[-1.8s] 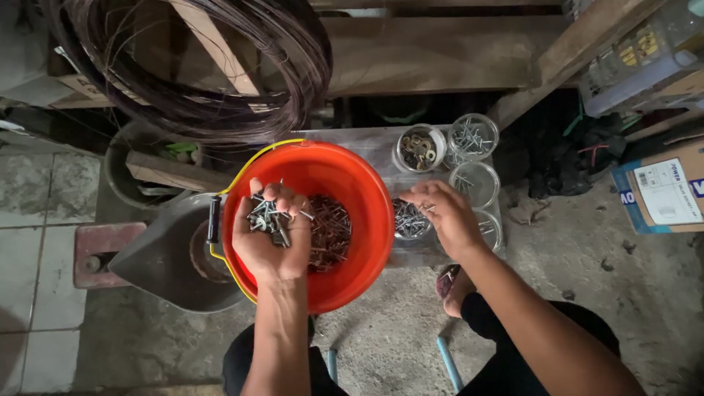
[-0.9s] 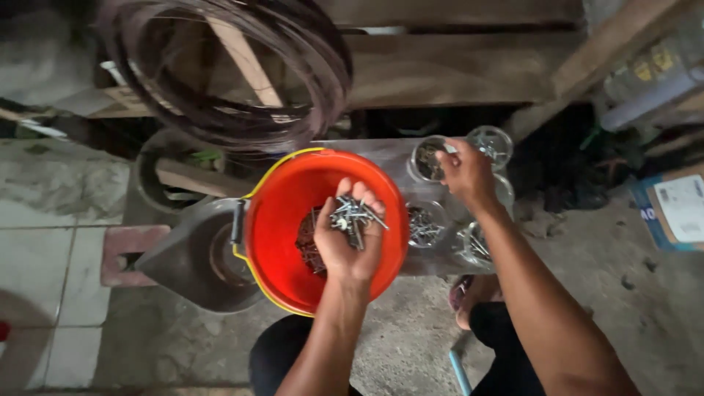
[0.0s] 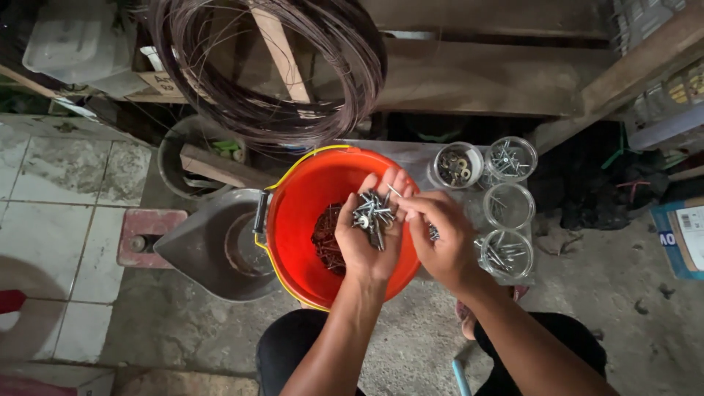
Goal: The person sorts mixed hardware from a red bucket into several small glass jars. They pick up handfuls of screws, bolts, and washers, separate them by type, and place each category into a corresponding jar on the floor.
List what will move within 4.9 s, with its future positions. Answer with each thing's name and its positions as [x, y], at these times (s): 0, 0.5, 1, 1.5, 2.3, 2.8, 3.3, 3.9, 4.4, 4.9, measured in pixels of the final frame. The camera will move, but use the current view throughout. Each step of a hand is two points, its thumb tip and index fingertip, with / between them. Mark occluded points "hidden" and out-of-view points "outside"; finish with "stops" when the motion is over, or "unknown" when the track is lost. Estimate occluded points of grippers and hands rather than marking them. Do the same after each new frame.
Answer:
handful of mixed screws and washers: [373, 213] [380, 217] [385, 218] [388, 218] [381, 220] [397, 214] [416, 214] [411, 211] [430, 213] [403, 205]
few thin silver nails: [395, 191] [395, 199] [399, 202] [414, 201] [517, 209] hidden hidden hidden hidden hidden
left hand: [355, 194]/[375, 178] [364, 200]/[387, 181] [369, 200]/[390, 184] [371, 200]/[391, 188] [364, 196]/[382, 184] [382, 191]/[400, 178] [387, 199]/[425, 180] [382, 192]/[422, 172] [406, 196]/[439, 179] [378, 183]/[407, 166]
right hand: [412, 208]/[398, 198] [392, 220]/[391, 205] [403, 214]/[404, 207] [424, 208]/[424, 204] [530, 214]/[526, 202] [539, 189]/[526, 175] [462, 197]/[445, 197] [454, 204]/[437, 201] [478, 197]/[458, 189] [459, 197]/[440, 191]

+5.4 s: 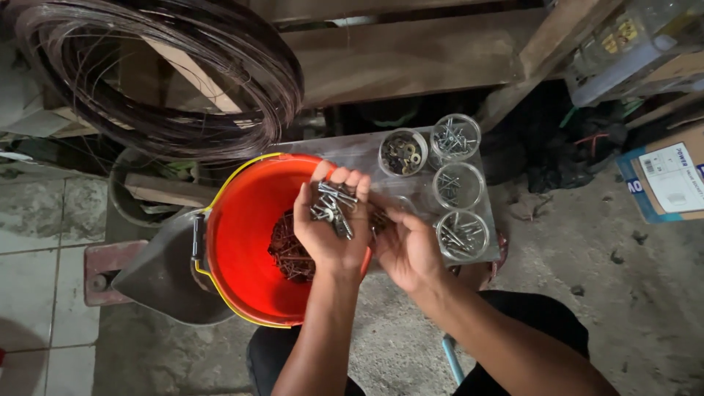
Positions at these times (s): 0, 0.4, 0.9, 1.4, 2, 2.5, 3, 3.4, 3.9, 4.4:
handful of mixed screws and washers: [332, 206] [296, 210] [295, 211] [294, 212] [291, 214] [296, 215] [335, 219] [345, 222] stops
few short dark screws: [378, 219] [398, 213] [419, 211] [410, 207] hidden hidden hidden hidden hidden hidden
left hand: [304, 187]/[327, 165] [265, 191]/[281, 169] [264, 193]/[281, 170] [266, 191]/[282, 169] [262, 195]/[278, 173] [269, 196]/[284, 174] [314, 200]/[334, 174] [321, 200]/[345, 170] [324, 203]/[347, 172] [329, 202]/[350, 174]
right hand: [389, 203]/[372, 192] [396, 217]/[384, 184] [418, 211]/[409, 185] [401, 217]/[389, 190] [402, 232]/[385, 204] [419, 194]/[413, 185] [422, 158]/[425, 140] [395, 191]/[387, 182] [359, 227]/[353, 212] [365, 214]/[358, 207]

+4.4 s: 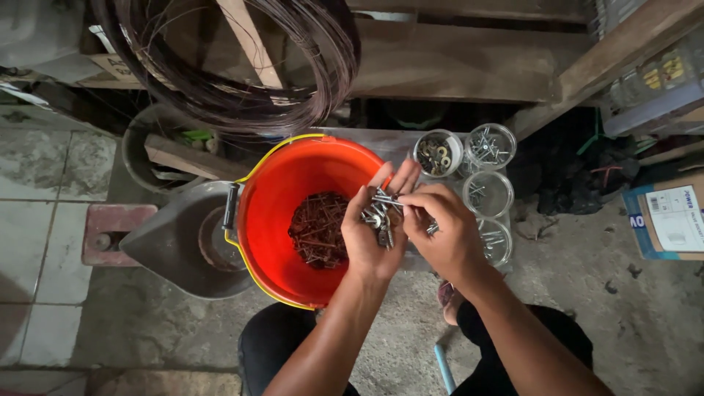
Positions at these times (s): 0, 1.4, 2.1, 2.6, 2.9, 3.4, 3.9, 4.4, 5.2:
handful of mixed screws and washers: [381, 215] [390, 218] [390, 217] [391, 217] [394, 217] [395, 218] [417, 221] [433, 213] [390, 198]
few silver screws: [388, 200] [400, 205] [416, 207] [514, 188] hidden hidden hidden hidden hidden
left hand: [367, 188]/[390, 164] [379, 195]/[398, 172] [380, 194]/[396, 173] [379, 193]/[395, 172] [384, 193]/[402, 171] [386, 195]/[406, 171] [411, 198]/[420, 173] [423, 185]/[428, 156] [387, 168]/[393, 144]
right hand: [405, 204]/[399, 196] [410, 214]/[409, 205] [417, 216]/[410, 202] [513, 198]/[509, 186] [495, 174]/[494, 164] [449, 189]/[463, 159] [455, 195]/[440, 187] [458, 198]/[445, 190] [453, 200]/[435, 185]

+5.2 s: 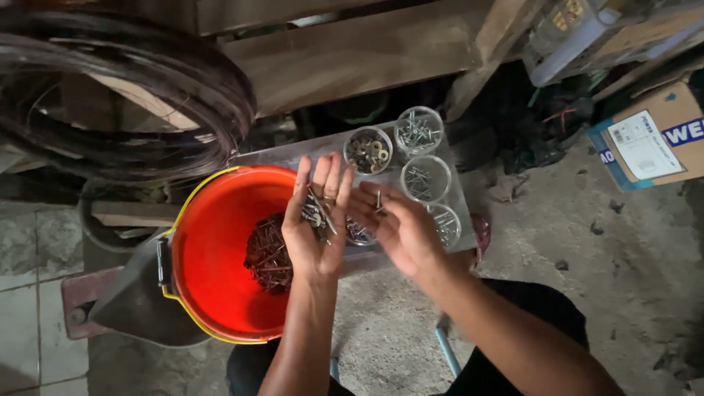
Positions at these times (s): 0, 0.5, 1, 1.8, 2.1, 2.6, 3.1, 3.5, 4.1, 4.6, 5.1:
handful of mixed screws and washers: [318, 213] [312, 220] [315, 221] [319, 225] [317, 221] [323, 221] [327, 211] [330, 221] [313, 221] [322, 222] [317, 226]
long silver bolt: [322, 211] [321, 218] [324, 222] [329, 222] [325, 218] [335, 223] [339, 225] [342, 226] [322, 222] [332, 226] [328, 226]
small bunch of metal washers: hidden hidden hidden [360, 212] hidden hidden hidden hidden hidden hidden [394, 174]
left hand: [306, 186]/[308, 159] [294, 193]/[305, 165] [294, 196]/[310, 169] [300, 198]/[314, 176] [300, 199]/[315, 176] [307, 199]/[322, 175] [315, 201]/[332, 176] [314, 201]/[329, 176] [294, 197]/[307, 175] [302, 200]/[316, 179] [299, 201]/[312, 179]
right hand: [385, 197]/[366, 186] [367, 217]/[350, 202] [341, 220]/[334, 209] [359, 199]/[344, 200] [329, 254]/[320, 238] [352, 200]/[339, 209] [324, 236]/[312, 229] [336, 224]/[334, 215] [367, 204]/[363, 197] [339, 223]/[334, 212] [393, 164]/[384, 159]

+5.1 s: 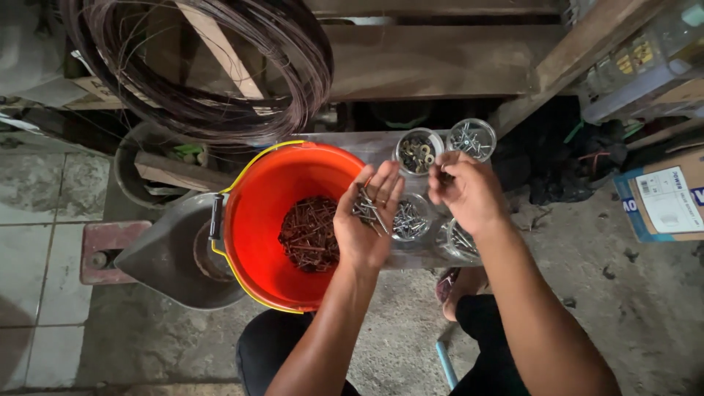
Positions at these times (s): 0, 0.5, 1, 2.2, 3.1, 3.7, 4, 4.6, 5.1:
handful of mixed screws and washers: [366, 211] [364, 212] [382, 212] [380, 205] hidden hidden hidden hidden hidden
long silver bolt: [377, 213] [373, 214] [388, 214] [397, 194] [477, 150] [546, 143] [544, 143] [542, 143] [530, 152]
small bunch of metal washers: [444, 177] [416, 154] stops
left hand: [354, 184]/[370, 166] [353, 187]/[369, 169] [368, 188]/[389, 169] [371, 178]/[394, 154] [421, 203]/[425, 230] [402, 180]/[407, 192] [395, 176]/[407, 188] [398, 191]/[419, 195] [410, 204]/[419, 208]
right hand: [446, 167]/[437, 161] [431, 142]/[430, 123] [428, 191]/[413, 184] [414, 218]/[405, 202] [487, 172]/[480, 165] [549, 170]/[543, 158] [548, 172]/[543, 160] [546, 174]/[542, 161] [546, 183]/[537, 171]

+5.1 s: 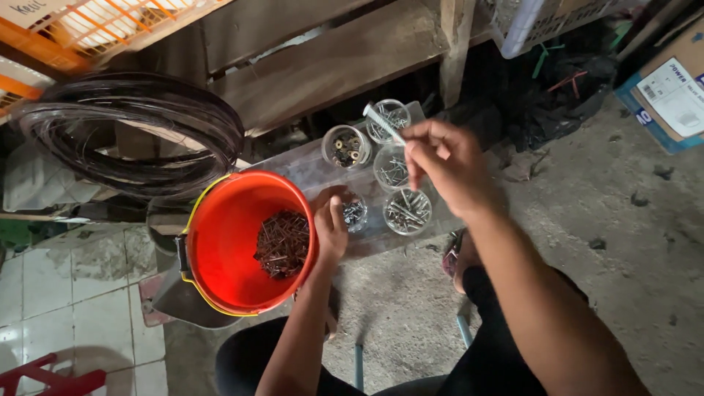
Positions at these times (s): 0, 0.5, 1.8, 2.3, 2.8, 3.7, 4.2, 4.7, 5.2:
red bucket with yellow handle: [251, 242] [251, 242] [263, 233] [315, 199] [311, 208] [301, 228] stops
pile of rusty nails: [282, 244] [282, 244] [282, 244] [301, 234] [290, 241] [289, 235] [284, 240] [279, 254] [277, 260]
left hand: [337, 198]/[355, 198] [302, 227]/[317, 209] [167, 240]/[142, 233] [242, 224]/[230, 224] [234, 225]/[229, 221] [227, 239]/[215, 232] [225, 240]/[215, 238] [231, 242]/[219, 236] [231, 241]/[220, 235]
right hand: [409, 146]/[401, 138] [428, 195]/[435, 203] [274, 251]/[271, 238] [294, 230]/[292, 214] [276, 240]/[275, 217] [282, 226]/[279, 201] [273, 229]/[281, 211] [259, 219]/[270, 220] [255, 232]/[259, 225]

